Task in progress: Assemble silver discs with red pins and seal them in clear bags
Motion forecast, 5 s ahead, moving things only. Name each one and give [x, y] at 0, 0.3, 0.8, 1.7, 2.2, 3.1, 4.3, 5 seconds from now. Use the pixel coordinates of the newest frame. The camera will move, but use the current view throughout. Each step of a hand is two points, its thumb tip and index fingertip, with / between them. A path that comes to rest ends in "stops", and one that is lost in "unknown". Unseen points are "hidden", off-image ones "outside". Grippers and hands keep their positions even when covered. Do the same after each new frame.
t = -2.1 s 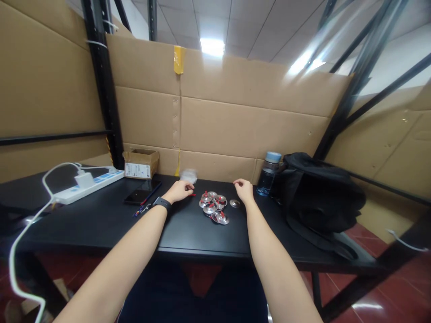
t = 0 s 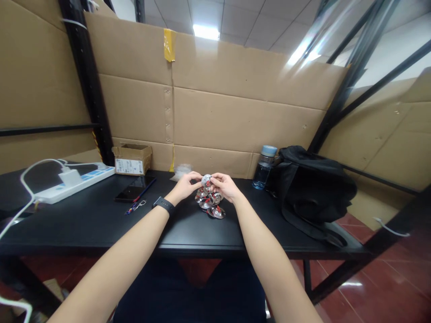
silver disc: [207, 180] [204, 183] [205, 183] [230, 196] [231, 197] [231, 200] hidden hidden
silver disc: hidden hidden hidden hidden hidden hidden [211, 189] [207, 180]
red pin: [209, 182] [202, 183] [196, 186] [187, 191] [188, 192] [187, 193] hidden hidden
left hand: [205, 183]/[206, 182] [206, 184]/[206, 182] [203, 183]/[203, 184] [186, 190]/[186, 191] [187, 193]/[187, 192] [189, 189]/[189, 190] [191, 191]/[190, 191] [206, 182]/[208, 180]
right hand: [211, 180]/[209, 180] [209, 183]/[208, 183] [207, 181]/[207, 182] [232, 194]/[228, 191] [228, 198]/[226, 193] [227, 200]/[225, 194] [214, 188]/[211, 189] [207, 181]/[207, 175]

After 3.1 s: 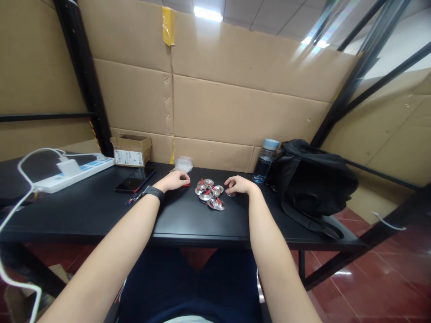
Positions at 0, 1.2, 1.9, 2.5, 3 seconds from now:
silver disc: hidden [211, 182] [207, 172] [207, 172] [230, 188]
red pin: hidden hidden [205, 172] [204, 173] [187, 182]
left hand: [189, 182]/[189, 182] [191, 183]/[190, 183] [206, 175]/[208, 173] [205, 173]/[204, 174] [184, 182]/[184, 183]
right hand: [227, 193]/[225, 187] [214, 180]/[211, 182] [207, 173]/[207, 167] [204, 175]/[209, 169] [227, 188]/[227, 182]

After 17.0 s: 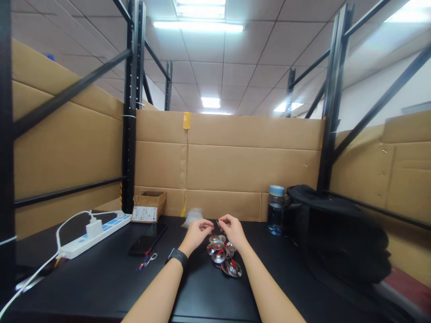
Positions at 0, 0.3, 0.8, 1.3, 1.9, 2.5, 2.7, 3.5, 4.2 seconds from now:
silver disc: [218, 226] [215, 228] [216, 226] [244, 237] [246, 249] [246, 249] hidden hidden hidden
silver disc: hidden hidden hidden hidden hidden [222, 242] [221, 241] [219, 243] [244, 239]
red pin: hidden [215, 225] [214, 225] [199, 238] hidden hidden hidden hidden hidden
red pin: hidden hidden hidden hidden hidden hidden hidden [217, 238] [199, 238]
left hand: [212, 228]/[213, 226] [217, 229]/[215, 227] [213, 229]/[213, 226] [195, 236]/[198, 236] [216, 244]/[223, 246] [220, 241]/[220, 246] [219, 238]/[220, 241] [216, 235]/[216, 238] [196, 238]/[196, 240]
right hand: [219, 222]/[218, 224] [214, 224]/[216, 226] [212, 237]/[212, 219] [243, 241]/[241, 234] [242, 247]/[240, 239] [230, 237]/[228, 232] [224, 244]/[221, 231] [222, 246]/[219, 230] [241, 245]/[239, 235]

